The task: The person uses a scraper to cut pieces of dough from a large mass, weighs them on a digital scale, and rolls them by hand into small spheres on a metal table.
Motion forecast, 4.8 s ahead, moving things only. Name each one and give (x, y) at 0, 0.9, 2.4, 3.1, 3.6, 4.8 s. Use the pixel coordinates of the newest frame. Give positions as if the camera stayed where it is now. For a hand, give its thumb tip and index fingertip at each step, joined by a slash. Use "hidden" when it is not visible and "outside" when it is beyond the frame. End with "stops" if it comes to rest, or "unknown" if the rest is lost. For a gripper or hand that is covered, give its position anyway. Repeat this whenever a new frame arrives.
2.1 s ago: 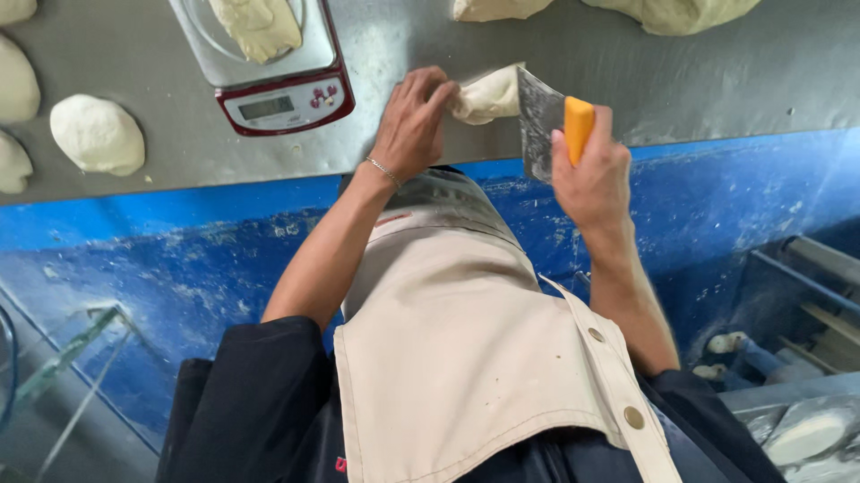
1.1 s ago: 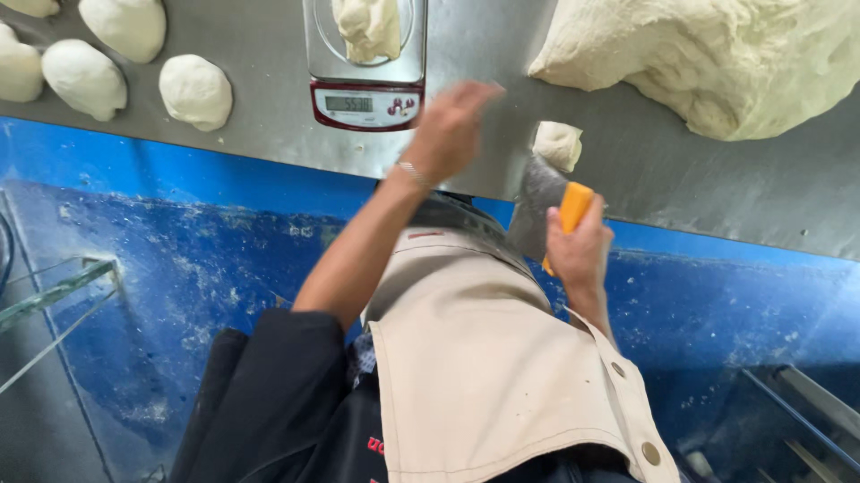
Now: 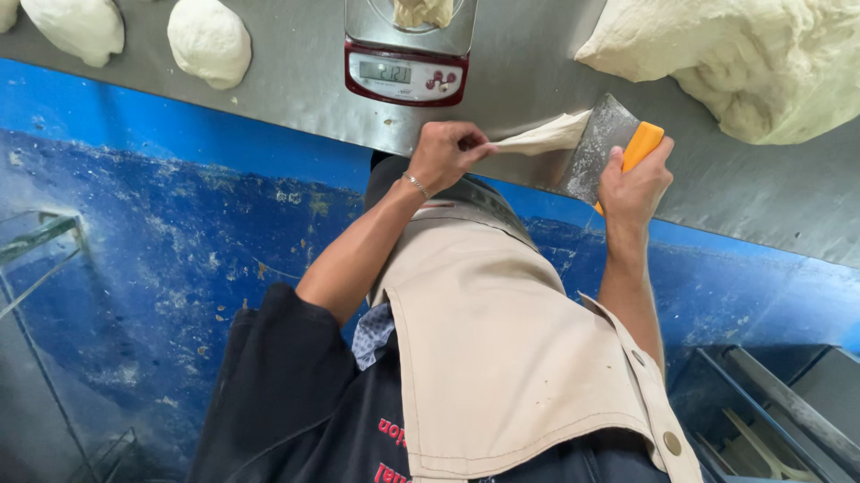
metal dough scraper with orange handle: (614, 156) (622, 159) (648, 199) hidden hidden outside
pale dough portion: (422, 12) outside outside (726, 158) (739, 272) outside
small dough scrap: (551, 136) outside stops
left hand: (496, 149)/(485, 143) (458, 54)/(446, 15) (463, 36)/outside (749, 155)/(744, 102) (773, 207)/(733, 241) outside
right hand: (618, 147)/(647, 141) (627, 149)/(661, 145) (661, 192)/(680, 194) (762, 148)/(720, 147) (789, 303)/(778, 272) outside

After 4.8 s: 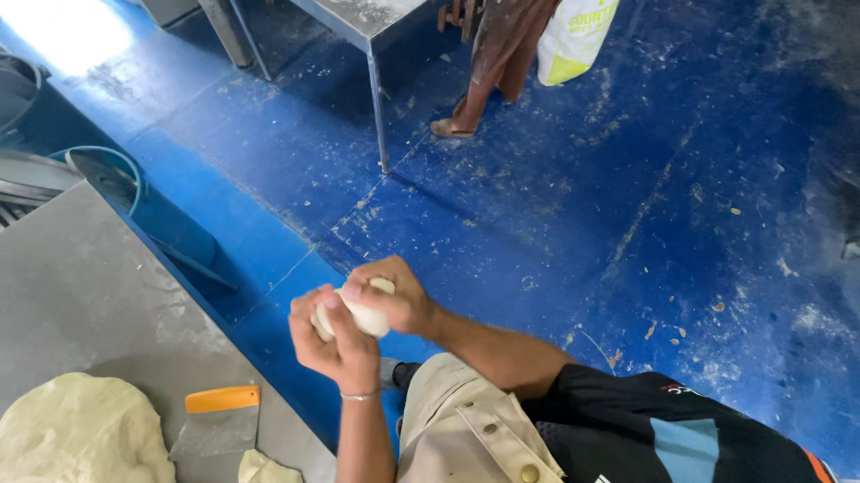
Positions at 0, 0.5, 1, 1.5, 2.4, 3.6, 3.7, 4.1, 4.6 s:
metal dough scraper with orange handle: (219, 423) (219, 423) (219, 423) (219, 423) (219, 423) outside outside outside outside
pale dough portion: (355, 311) (406, 277) (388, 298) (349, 301) outside outside stops
small dough scrap: (266, 470) (266, 470) (266, 470) (266, 470) (266, 470) (266, 470) (266, 470) outside outside
left hand: (328, 296)/(324, 292) (404, 271)/(394, 258) (369, 287)/(370, 285) (317, 286)/(326, 298) outside outside outside outside outside
right hand: (358, 284)/(370, 305) (410, 248)/(408, 263) (395, 251)/(384, 267) (391, 264)/(370, 259) (243, 440)/(233, 477) outside outside (284, 459)/(269, 446) outside

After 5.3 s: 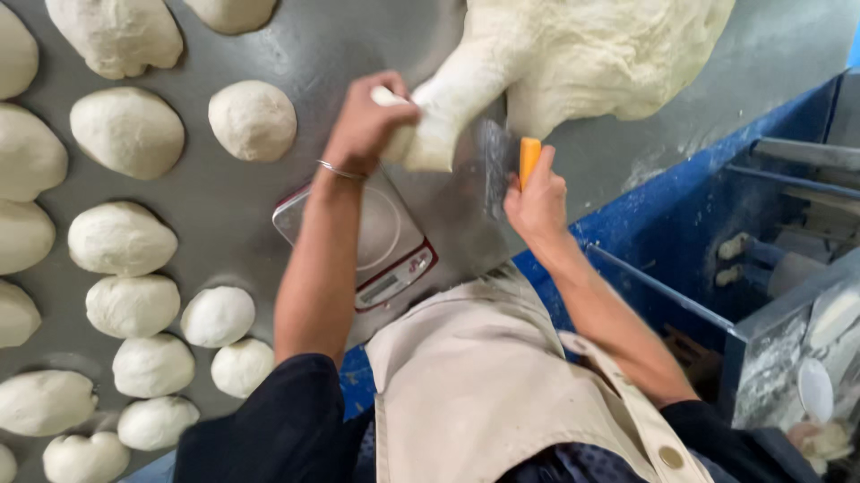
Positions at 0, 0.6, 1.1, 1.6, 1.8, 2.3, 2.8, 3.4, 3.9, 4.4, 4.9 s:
metal dough scraper with orange handle: (511, 168) (465, 110) (466, 59) (516, 60) (513, 55) (372, 215) (545, 286) (707, 353) (684, 377) (565, 320) (549, 295)
long dough strip: (454, 97) (358, 96) (309, 110) (307, 56) outside (554, 287) outside outside outside outside outside
left hand: (423, 117)/(409, 108) (332, 150)/(338, 119) (232, 194)/(237, 156) (296, 171)/(294, 146) (376, 85)/(367, 67) (403, 285)/(389, 258) (423, 464)/(408, 429) (493, 424)/(421, 410) (506, 404)/(470, 399) (531, 367)/(520, 349) (506, 374)/(493, 357)
right hand: (516, 166)/(548, 134) (458, 116)/(483, 84) (446, 57)/(492, 25) (528, 41)/(551, 12) (517, 50)/(534, 32) (427, 213)/(408, 187) (683, 382)/(680, 326) (723, 386)/(769, 380) (702, 424)/(743, 422) (573, 379)/(619, 356) (554, 347)/(596, 332)

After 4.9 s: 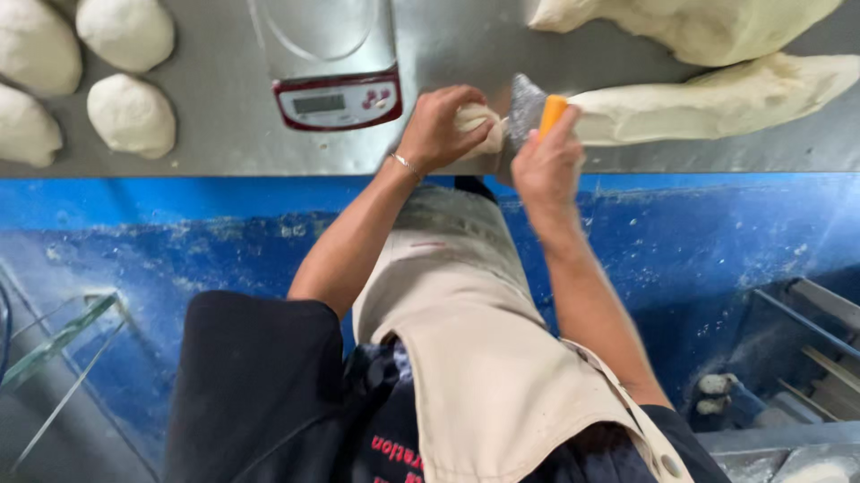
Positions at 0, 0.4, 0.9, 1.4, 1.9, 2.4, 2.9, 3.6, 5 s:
metal dough scraper with orange handle: (535, 121) (484, 176) (615, 199) (617, 145) (633, 132) (624, 162) (631, 166) (640, 132) (645, 123)
long dough strip: (699, 105) (699, 105) (699, 105) (618, 128) (705, 147) stops
pale dough portion: (480, 127) (284, 39) (290, 17) (290, 17) (290, 17) (290, 17) (306, 9) (243, 57) (469, 86)
tiny dough bit: hidden hidden hidden (426, 147) (244, 96) (536, 102) hidden hidden hidden
left hand: (492, 120)/(483, 100) (269, 5)/(254, 2) (405, 95)/(427, 65) (437, 152)/(432, 142) (263, 119)/(235, 75) (555, 160)/(556, 124) outside (236, 13)/(305, 39) (526, 46)/(516, 17)
right hand: (536, 131)/(576, 100) (484, 166)/(513, 142) (622, 190)/(659, 179) (623, 143)/(667, 132) (639, 132)/(692, 118) (627, 159)/(672, 155) (638, 167)/(683, 167) (643, 135)/(692, 122) (659, 38)/(576, 88)

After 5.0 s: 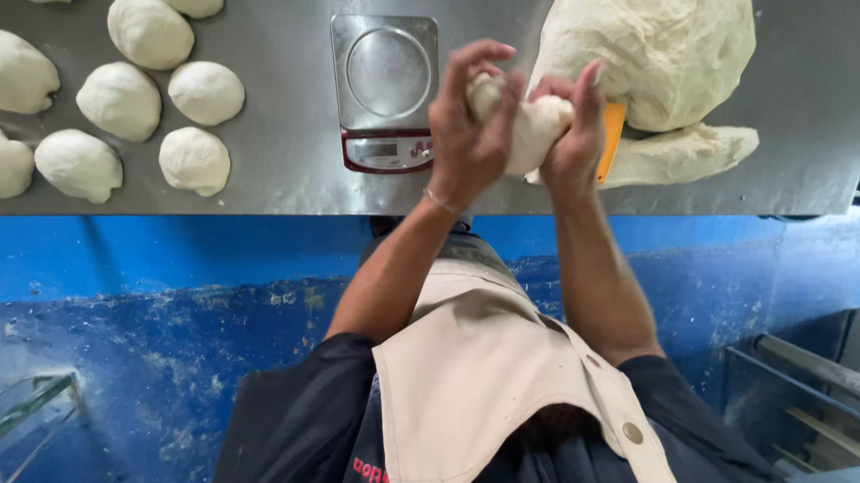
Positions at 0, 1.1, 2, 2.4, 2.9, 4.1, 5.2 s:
metal dough scraper with orange handle: (609, 140) (609, 140) (609, 140) (609, 140) (595, 138) (598, 159) (564, 254)
pale dough portion: (524, 123) (569, 152) (503, 126) (343, 79) (250, 41) hidden (185, 65)
pale dough portion: hidden hidden hidden hidden hidden (536, 169) (328, 74)
left hand: (512, 81)/(500, 57) (585, 109)/(584, 87) (500, 61)/(499, 88) (372, 70)/(343, 52) (306, 58)/(274, 16) (543, 203)/(568, 158) (572, 149)/(595, 124)
right hand: (615, 71)/(550, 112) (623, 105)/(589, 117) (568, 104)/(529, 91) (502, 73)/(457, 70) (609, 148)/(640, 150) (584, 166)/(621, 137) (566, 252)/(592, 246)

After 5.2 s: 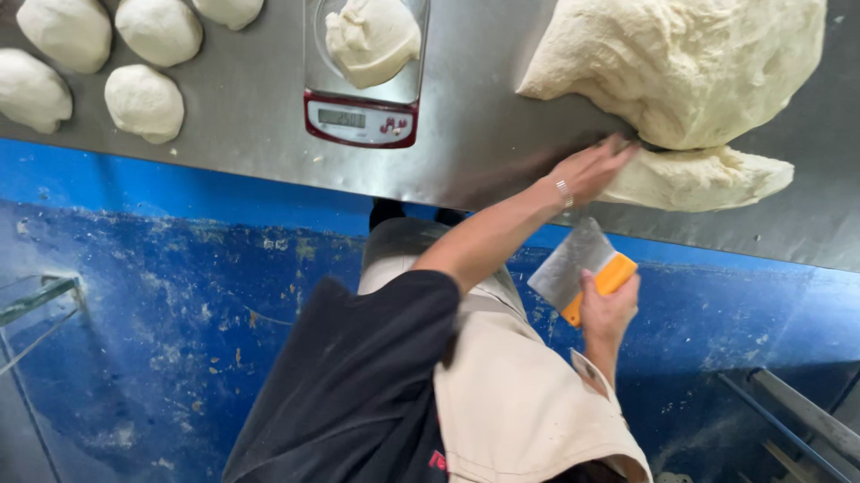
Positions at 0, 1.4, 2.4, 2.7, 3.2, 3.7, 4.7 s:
metal dough scraper with orange handle: (582, 272) (401, 60) (531, 110) (531, 97) (559, 106) (542, 131) (542, 131)
pale dough portion: (372, 40) (412, 12) (402, 57) (402, 57) (402, 57) (402, 57) (572, 53)
small dough lump: hidden (381, 44) (353, 206) (362, 218) (387, 191) (442, 212) (600, 145)
left hand: (611, 164)/(642, 143) (363, 45)/(361, 28) (361, 195)/(369, 204) (344, 207)/(370, 220) (395, 188)/(392, 182) (452, 210)/(451, 202) (561, 131)/(593, 95)
right hand: (584, 271)/(613, 269) (424, 92)/(428, 46) (535, 110)/(561, 92) (534, 96)/(556, 74) (563, 97)/(600, 70) (464, 220)/(451, 199) (605, 152)/(600, 157)

